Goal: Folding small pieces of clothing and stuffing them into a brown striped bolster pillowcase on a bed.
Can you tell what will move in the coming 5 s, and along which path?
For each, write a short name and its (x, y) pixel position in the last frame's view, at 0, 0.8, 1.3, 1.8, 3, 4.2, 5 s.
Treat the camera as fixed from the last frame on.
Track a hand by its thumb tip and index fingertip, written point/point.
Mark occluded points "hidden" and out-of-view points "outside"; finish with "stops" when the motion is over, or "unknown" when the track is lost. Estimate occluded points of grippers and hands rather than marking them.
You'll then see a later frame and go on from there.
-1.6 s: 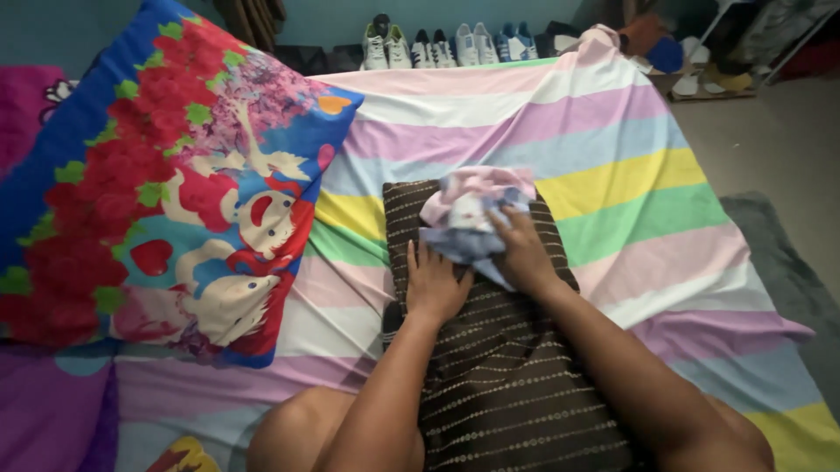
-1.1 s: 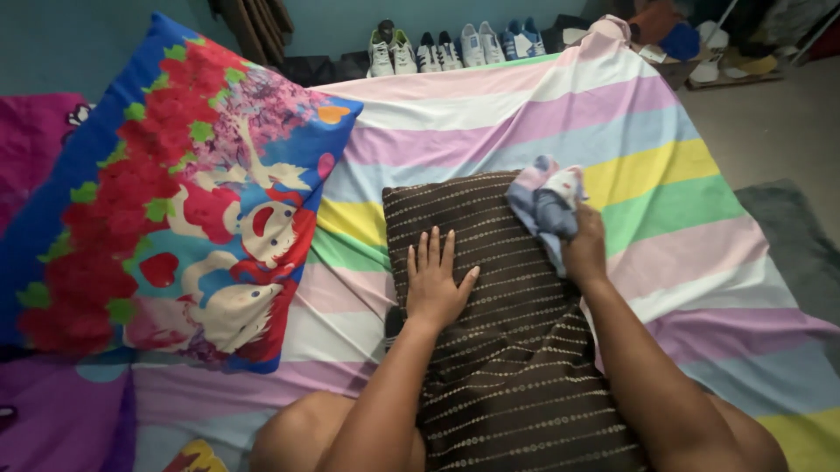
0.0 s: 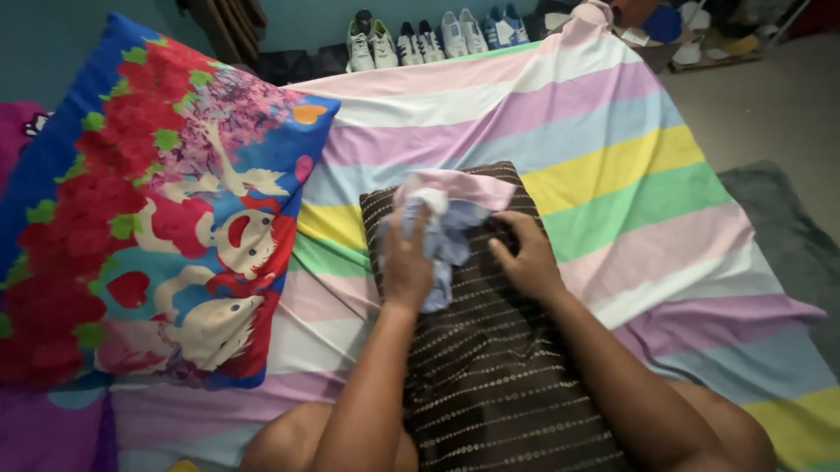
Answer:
pink and blue cloth: (441, 226) (454, 223) (392, 219) (454, 215) (430, 214) (386, 237) (445, 238)
left hand: (431, 241)/(425, 203) (462, 249)/(451, 197) (390, 249)/(359, 214) (462, 240)/(445, 196) (426, 245)/(403, 207) (390, 277)/(365, 241) (434, 285)/(423, 243)
right hand: (492, 242)/(494, 215) (472, 286)/(483, 244) (471, 285)/(474, 241) (474, 284)/(482, 243) (471, 283)/(475, 241) (476, 281)/(480, 243) (478, 281)/(484, 243)

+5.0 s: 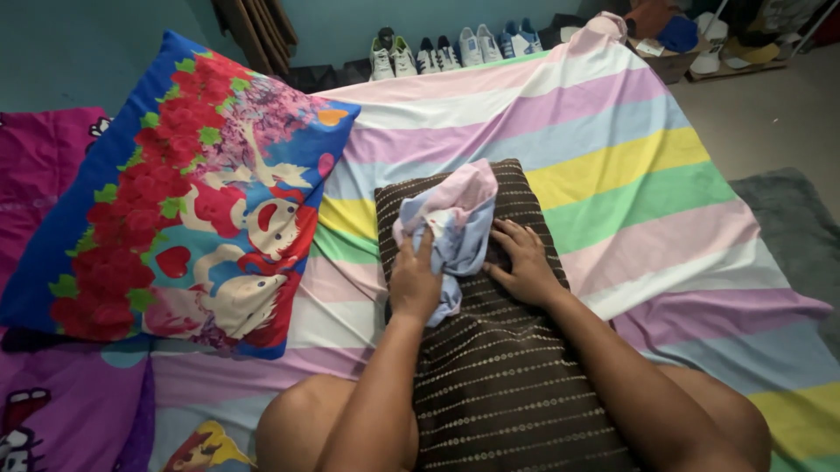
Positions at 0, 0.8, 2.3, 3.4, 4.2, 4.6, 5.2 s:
pink and blue cloth: (450, 226) (445, 233) (432, 223) (465, 242) (578, 213) (480, 240) (579, 209)
left hand: (439, 269)/(429, 230) (448, 259)/(430, 212) (437, 272)/(421, 233) (447, 260)/(442, 233) (458, 263)/(435, 233) (464, 276)/(450, 244) (464, 267)/(446, 235)
right hand: (481, 267)/(487, 232) (486, 264)/(494, 235) (488, 268)/(491, 234) (465, 277)/(479, 239) (560, 237)/(584, 202) (483, 278)/(480, 237) (559, 238)/(586, 205)

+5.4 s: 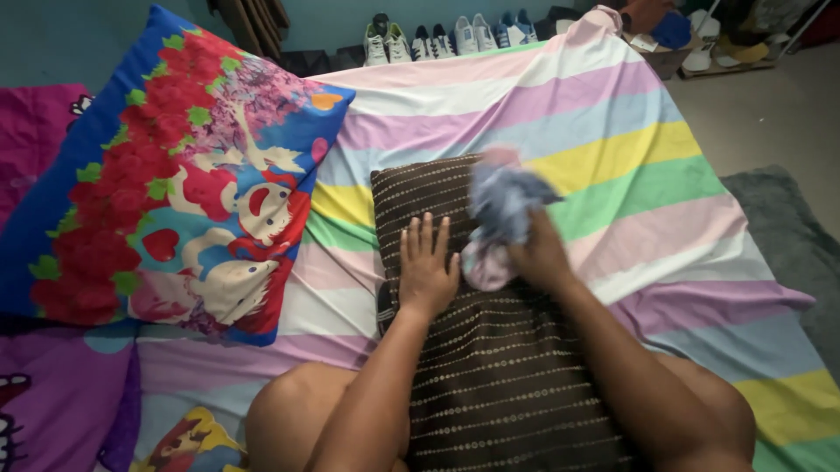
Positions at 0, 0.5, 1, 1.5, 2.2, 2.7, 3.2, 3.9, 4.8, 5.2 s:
pink and blue cloth: (504, 212) (554, 198) (474, 234) (546, 218) (567, 203) (486, 224) (582, 204) (559, 215) (462, 233) (392, 232)
brown striped pillow: (486, 312) (486, 312) (486, 312) (486, 312) (483, 294) (490, 294) stops
left hand: (457, 256)/(445, 219) (468, 256)/(452, 224) (453, 267)/(448, 231) (465, 255)/(449, 222) (412, 208)/(374, 186) (463, 262)/(453, 231) (462, 255)/(443, 223) (460, 257)/(431, 222) (451, 261)/(442, 223) (393, 255)/(373, 231)
right hand: (516, 239)/(515, 210) (534, 222)/(559, 188) (486, 271)/(477, 222) (541, 252)/(563, 214) (561, 220)/(572, 203) (500, 261)/(497, 215) (574, 243)/(596, 211) (565, 248)/(577, 227) (532, 242)/(539, 219) (529, 249)/(532, 223)

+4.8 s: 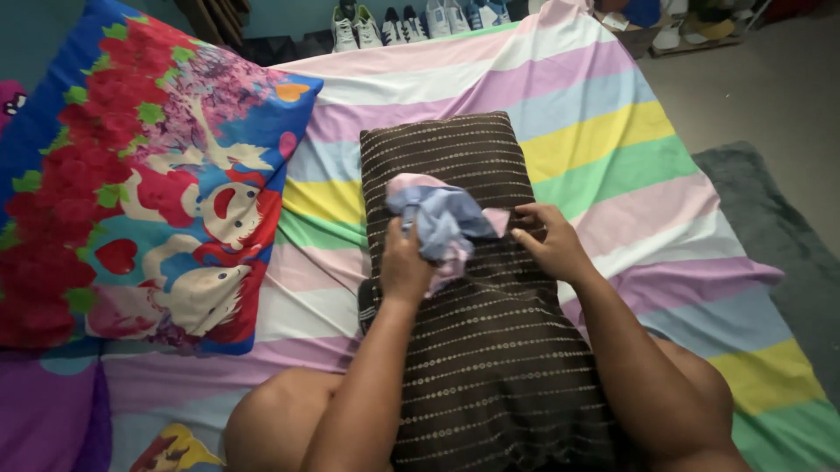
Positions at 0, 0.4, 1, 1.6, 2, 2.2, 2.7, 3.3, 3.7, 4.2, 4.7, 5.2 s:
pink and blue cloth: (440, 226) (369, 228) (437, 234) (382, 217) (396, 196) (353, 158) (429, 207) (364, 196) (411, 217) (443, 204) (463, 208) (562, 204)
brown striped pillow: (472, 286) (472, 286) (472, 286) (467, 287) (474, 282) (462, 236) (459, 251) stops
left hand: (431, 255)/(419, 216) (370, 251)/(348, 228) (417, 262)/(396, 223) (368, 236)/(342, 237) (402, 227)/(375, 216) (397, 219)/(364, 211) (410, 254)/(400, 221) (358, 228)/(327, 209) (385, 250)/(368, 223) (428, 224)/(407, 201) (452, 255)/(424, 223) (449, 264)/(418, 221)
right hand: (511, 232)/(516, 208) (508, 239)/(510, 213) (512, 236)/(530, 206) (497, 227)/(507, 231) (504, 202)/(518, 192) (501, 163)/(534, 138) (493, 234)/(514, 195) (498, 227)/(518, 197) (499, 231)/(516, 200) (450, 277)/(477, 175) (478, 245)/(466, 202) (553, 223)/(581, 190)

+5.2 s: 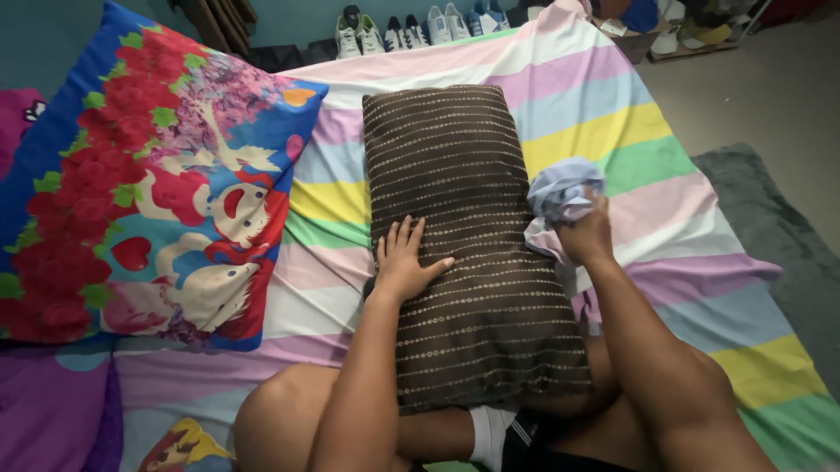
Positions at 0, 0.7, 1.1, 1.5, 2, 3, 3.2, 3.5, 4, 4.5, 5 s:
pink and blue cloth: (562, 203) (535, 198) (468, 229) (536, 224) (483, 246) (488, 249) (491, 258) (437, 258) (409, 257) (424, 224) (423, 225)
brown striped pillow: (466, 246) (466, 246) (466, 246) (466, 246) (466, 246) (466, 246) (466, 246) (466, 246) (462, 248) (474, 199) (469, 193)
left hand: (452, 261)/(422, 220) (466, 261)/(444, 229) (454, 281)/(441, 235) (471, 274)/(445, 228) (446, 270)/(443, 235) (507, 266)/(466, 215) (475, 271)/(468, 232) (416, 266)/(404, 238) (394, 261)/(373, 241) (420, 239)/(383, 208) (407, 252)/(397, 216)
right hand: (553, 221)/(580, 190) (533, 225)/(535, 204) (479, 271)/(475, 223) (536, 260)/(542, 216) (494, 282)/(491, 242) (470, 308)/(477, 228) (495, 253)/(502, 213) (515, 250)/(531, 224) (505, 247)/(517, 236) (523, 212)/(557, 189) (520, 225)/(551, 197)

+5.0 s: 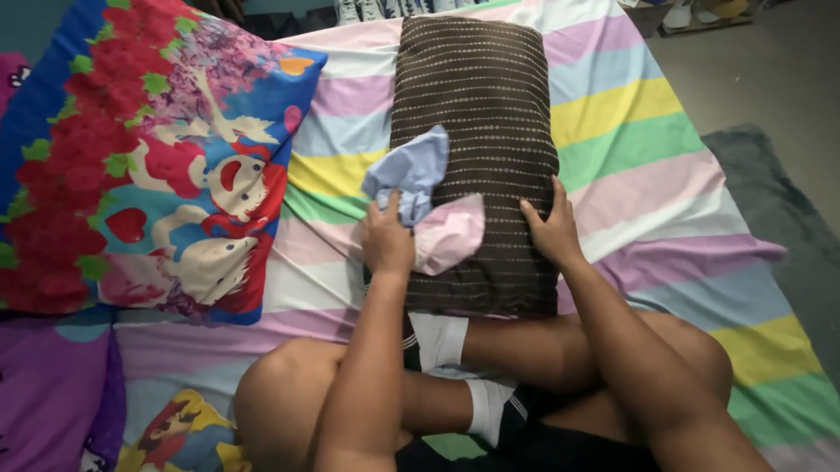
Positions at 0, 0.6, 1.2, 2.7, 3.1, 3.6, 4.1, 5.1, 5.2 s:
pink and blue cloth: (423, 203) (467, 216) (572, 206) (549, 185) (467, 194) (565, 197) (474, 193) (396, 176) (357, 174)
brown striped pillow: (472, 170) (472, 170) (472, 170) (472, 170) (472, 170) (472, 170) (472, 170) (509, 127) (495, 128)
left hand: (407, 231)/(396, 194) (445, 204)/(467, 202) (455, 230)/(415, 201) (444, 218)/(421, 186) (442, 254)/(435, 207) (453, 234)/(434, 196) (476, 236)/(438, 191) (375, 192)/(357, 184) (342, 188)/(320, 182)
right hand: (522, 204)/(554, 175) (461, 240)/(475, 178) (565, 223)/(589, 196) (543, 216)/(565, 179) (479, 255)/(479, 220) (557, 224)/(582, 194) (489, 249)/(468, 186) (576, 140)/(572, 87) (532, 193)/(511, 151)

